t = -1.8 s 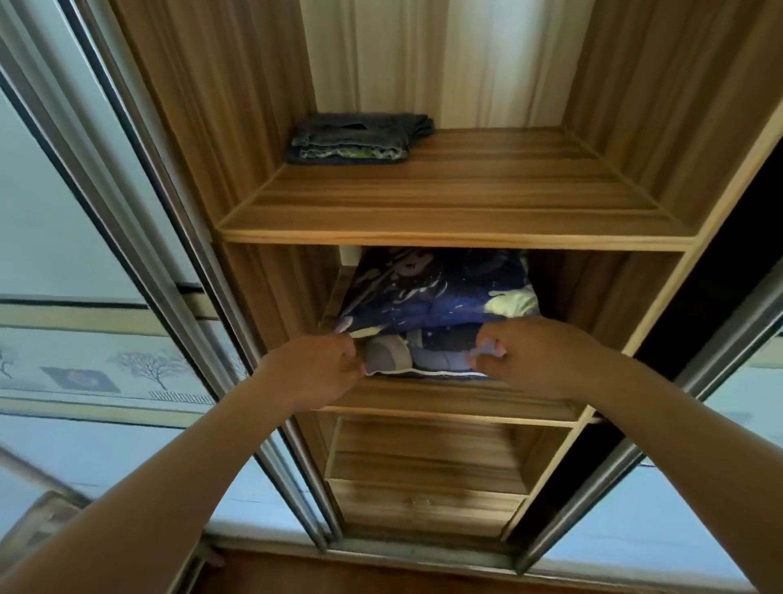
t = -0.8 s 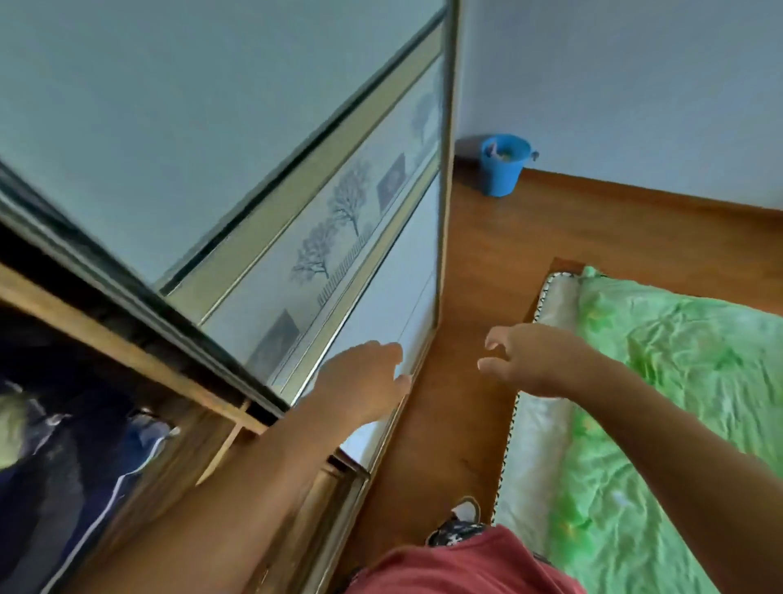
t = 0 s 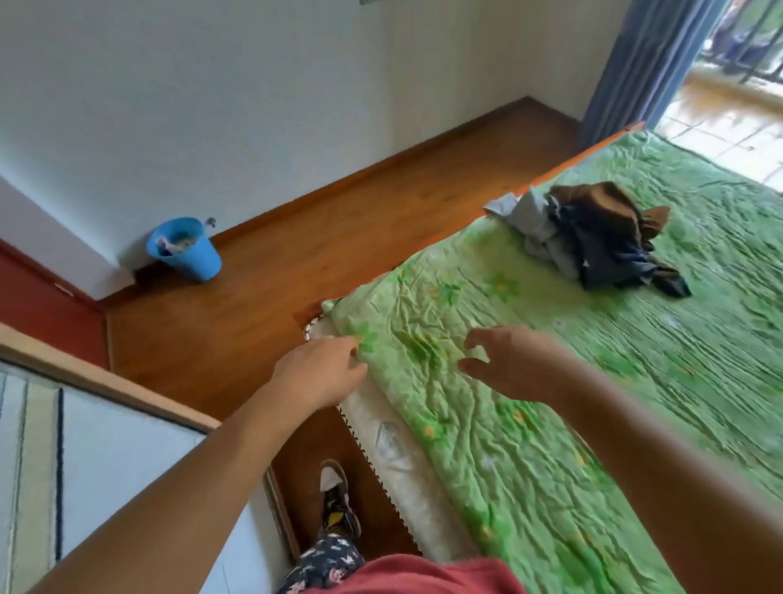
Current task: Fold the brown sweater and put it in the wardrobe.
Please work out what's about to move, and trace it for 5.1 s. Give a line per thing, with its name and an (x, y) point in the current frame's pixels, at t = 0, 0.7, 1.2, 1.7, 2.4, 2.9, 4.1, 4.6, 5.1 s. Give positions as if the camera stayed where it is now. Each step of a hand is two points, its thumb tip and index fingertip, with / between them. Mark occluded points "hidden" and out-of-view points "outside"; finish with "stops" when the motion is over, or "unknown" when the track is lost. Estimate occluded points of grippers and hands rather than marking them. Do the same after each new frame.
brown sweater with gray trim: (608, 206) (608, 206) (608, 206) (608, 206) (608, 206) (608, 206) (608, 206) (611, 219) (594, 223)
left hand: (363, 359)/(356, 353) (327, 220)/(327, 221) (298, 178)/(302, 176) (251, 123)/(258, 122) (386, 87)/(395, 86) (497, 98)/(504, 104) (592, 143)/(598, 151) (606, 196)/(639, 207) (594, 199)/(619, 212)
right hand: (455, 360)/(464, 342) (367, 227)/(384, 226) (331, 182)/(347, 183) (285, 130)/(300, 135) (408, 106)/(417, 116) (502, 126)/(512, 139) (598, 169)/(605, 182) (612, 223)/(635, 245) (600, 221)/(605, 241)

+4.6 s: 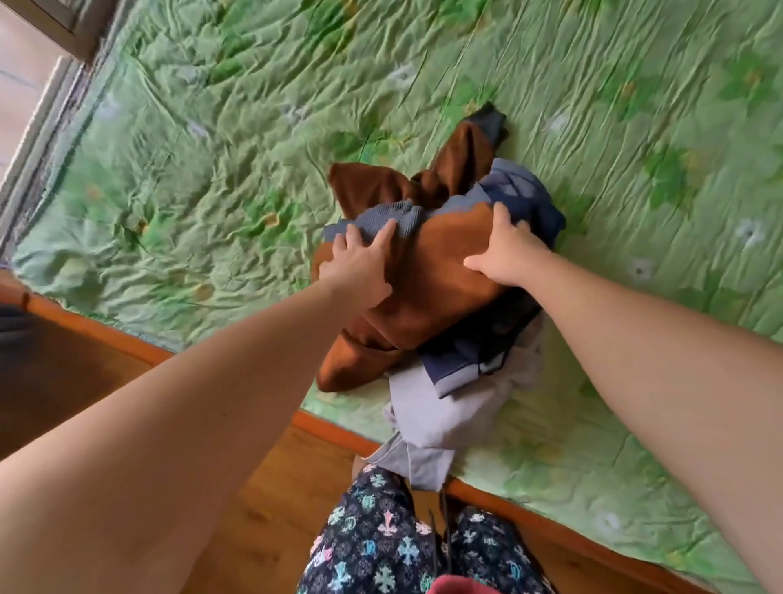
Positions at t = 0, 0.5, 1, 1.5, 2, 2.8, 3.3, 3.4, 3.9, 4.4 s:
brown sweater with gray trim: (422, 263) (433, 288) (458, 271) hidden outside outside outside outside outside hidden
left hand: (385, 292)/(389, 222) (403, 312)/(396, 254) (447, 270)/(450, 169) unknown
right hand: (466, 259)/(500, 206) (474, 282)/(494, 258) (661, 240)/(647, 206) unknown

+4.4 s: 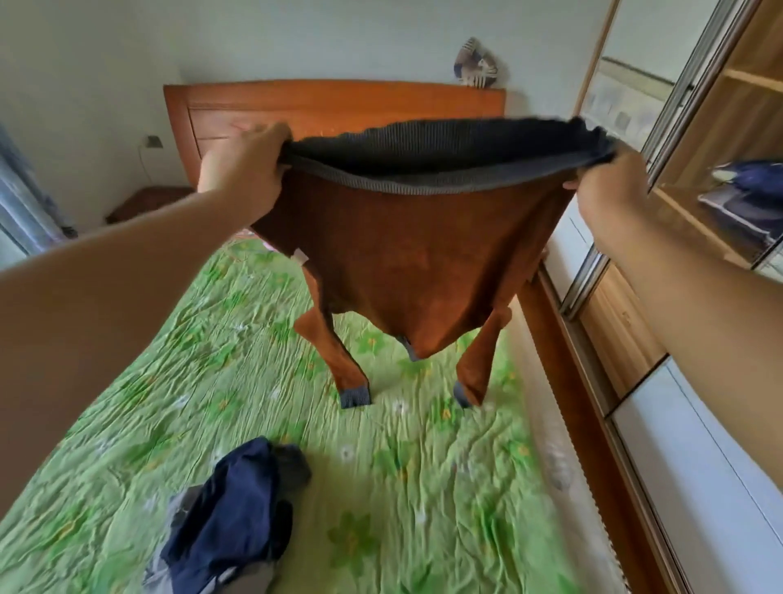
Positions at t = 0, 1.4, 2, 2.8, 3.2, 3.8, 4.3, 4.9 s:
brown sweater with gray trim: (410, 239) (408, 485) (408, 485) (409, 482) (416, 486) (404, 463) (425, 491) (427, 490)
left hand: (278, 160)/(285, 149) (351, 554)/(365, 545) (364, 399)/(379, 375) (360, 383)/(348, 375) (330, 373)/(323, 374) (340, 373)/(341, 374) (356, 463)/(352, 461) (353, 523)/(354, 509)
right hand: (586, 164)/(570, 153) (488, 559)/(479, 554) (447, 404)/(437, 386) (462, 386)/(477, 375) (400, 423)/(403, 393) (390, 391)/(389, 404) (402, 477)/(398, 469) (377, 521)/(387, 520)

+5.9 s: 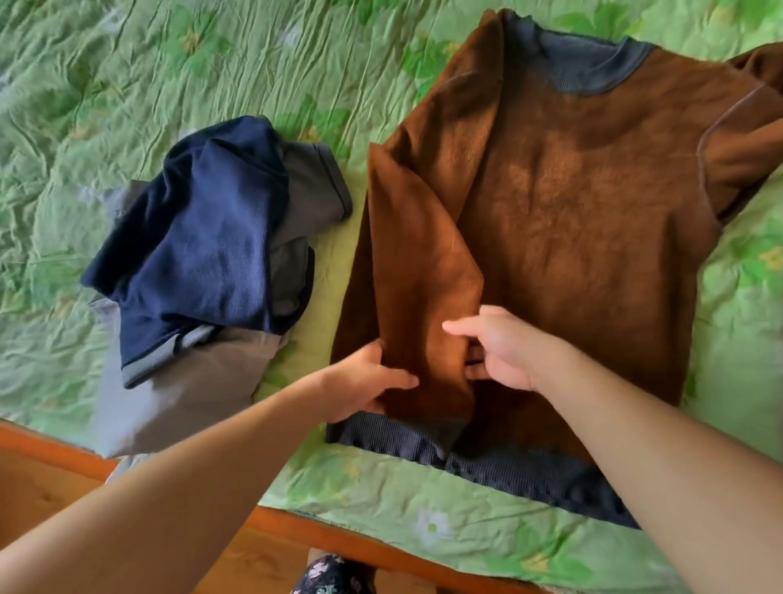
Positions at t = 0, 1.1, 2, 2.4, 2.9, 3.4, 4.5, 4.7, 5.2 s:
brown sweater with gray trim: (538, 263) (522, 251) (519, 229) (530, 254) (537, 262) (526, 260) (613, 238) (558, 253) (551, 255)
left hand: (417, 384)/(413, 346) (396, 150)/(410, 165) (417, 230)/(426, 223) (435, 314)/(436, 290) (425, 331)/(403, 315) (529, 317)/(543, 265) (674, 175)/(691, 166) (621, 114)/(630, 134) (632, 196)/(646, 174)
right hand: (442, 328)/(441, 323) (461, 99)/(466, 96) (453, 134)/(445, 155) (450, 380)/(447, 368) (480, 393)/(490, 400) (571, 300)/(588, 257) (778, 112)/(759, 109) (655, 253)/(648, 250) (686, 141)/(685, 135)

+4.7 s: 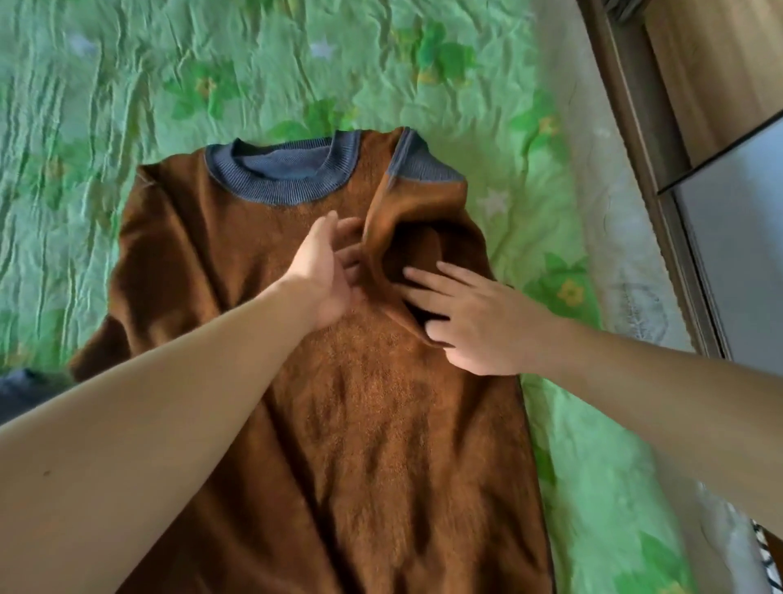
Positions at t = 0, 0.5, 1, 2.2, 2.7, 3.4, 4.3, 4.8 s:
brown sweater with gray trim: (343, 386) (314, 410) (317, 415) (313, 432) (311, 434) (312, 407) (336, 370) (325, 387)
left hand: (343, 217)/(371, 227) (372, 312)/(373, 286) (325, 513)/(321, 490) (317, 560)/(327, 564) (307, 579)/(317, 583) (338, 444)/(339, 412) (407, 201)/(415, 169) (382, 322)/(385, 269)
right hand: (445, 341)/(442, 337) (394, 241)/(403, 225) (399, 533)/(383, 515) (393, 554)/(385, 549) (382, 560)/(365, 521) (423, 405)/(439, 387) (509, 277)/(474, 281) (405, 345)/(408, 285)

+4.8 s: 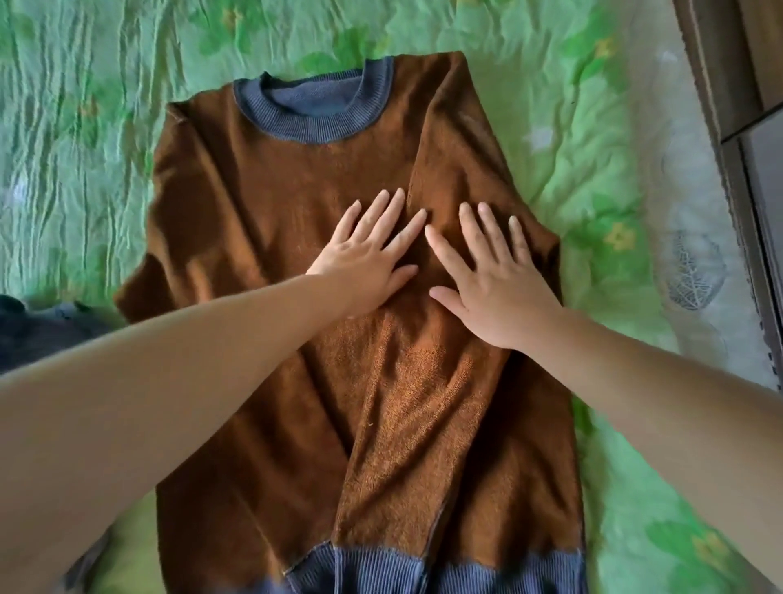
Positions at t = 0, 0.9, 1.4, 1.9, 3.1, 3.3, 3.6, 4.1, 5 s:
brown sweater with gray trim: (355, 331) (355, 331) (345, 330) (346, 250) (337, 395) (345, 387) (350, 383) (340, 353) (339, 313)
left hand: (413, 265)/(417, 210) outside/(330, 520) (242, 581)/(300, 550) (170, 261)/(180, 179) (294, 516)/(292, 447) (302, 396)/(292, 318) (295, 389)/(298, 367) (251, 280)/(254, 278) (144, 276)/(166, 255)
right hand: (436, 289)/(441, 227) outside/(378, 505) (471, 565)/(425, 545) (455, 169)/(458, 117) (378, 517)/(395, 437) (376, 387)/(382, 321) (387, 379)/(395, 353) (383, 270)/(381, 262) (381, 318)/(384, 261)

